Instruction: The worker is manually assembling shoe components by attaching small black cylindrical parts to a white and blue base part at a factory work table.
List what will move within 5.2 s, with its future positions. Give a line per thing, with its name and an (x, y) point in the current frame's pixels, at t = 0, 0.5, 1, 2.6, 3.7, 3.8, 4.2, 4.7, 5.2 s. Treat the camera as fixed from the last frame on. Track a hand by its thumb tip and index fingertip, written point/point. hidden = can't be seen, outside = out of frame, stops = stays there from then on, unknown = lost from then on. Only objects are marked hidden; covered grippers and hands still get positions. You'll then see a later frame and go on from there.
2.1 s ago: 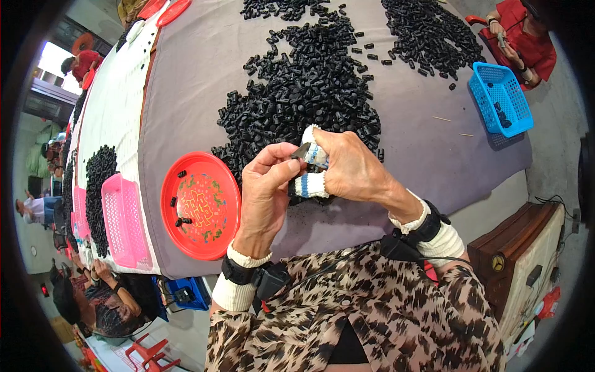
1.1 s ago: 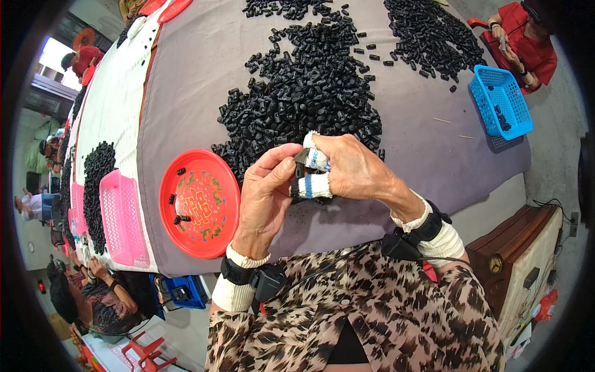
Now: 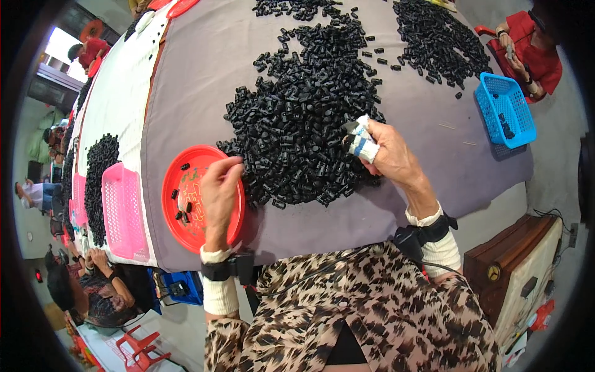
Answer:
small metal trimming blade: (351, 126) (344, 136) (311, 125) (302, 153) (299, 159) stops
small black cylindrical part: hidden hidden (291, 142) (298, 165) (296, 172) stops
left hand: (235, 167)/(234, 162) (285, 142)/(285, 132) (290, 150)/(286, 138) (281, 155)/(293, 140) (283, 161)/(295, 147) (284, 161)/(295, 147) (287, 161)/(298, 147) stops
right hand: (351, 143)/(352, 145) (342, 153)/(347, 149) (316, 141)/(314, 137) (301, 181)/(320, 156) (296, 190)/(316, 163) stops

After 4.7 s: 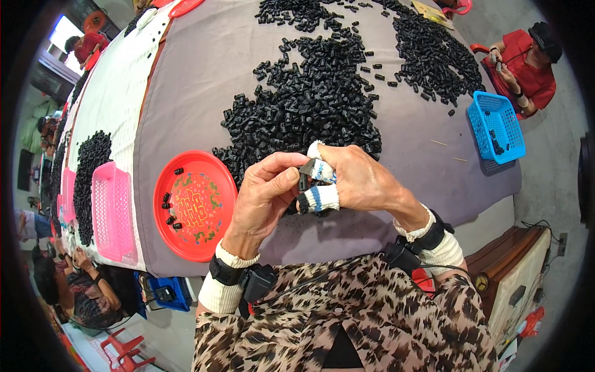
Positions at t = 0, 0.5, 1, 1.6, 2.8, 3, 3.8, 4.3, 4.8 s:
small metal trimming blade: (307, 167) (307, 169) (311, 169) (306, 169) (308, 170) (309, 171) (312, 176) (309, 173) (307, 181)

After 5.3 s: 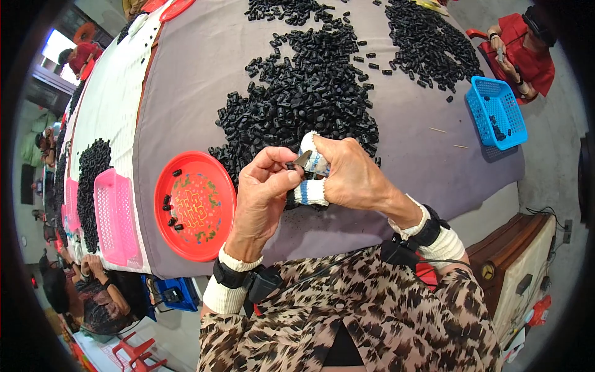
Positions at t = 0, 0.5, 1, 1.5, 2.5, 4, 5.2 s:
small metal trimming blade: (304, 158) (308, 151) (297, 154) (277, 150) (338, 121) (267, 130) (261, 143)
small black cylindrical part: (291, 167) (290, 172) (275, 166) (260, 164) hidden (187, 203) (187, 203)
left hand: (293, 173)/(292, 157) (277, 160)/(287, 145) (259, 160)/(269, 143) (250, 161)/(255, 144) (218, 176)/(215, 170) (239, 149)/(246, 137) (239, 147)/(252, 133)
right hand: (296, 191)/(309, 167) (299, 181)/(317, 159) (287, 180)/(295, 159) (267, 174)/(278, 158) (338, 139)/(337, 138) (259, 158)/(261, 142) (261, 177)/(280, 146)

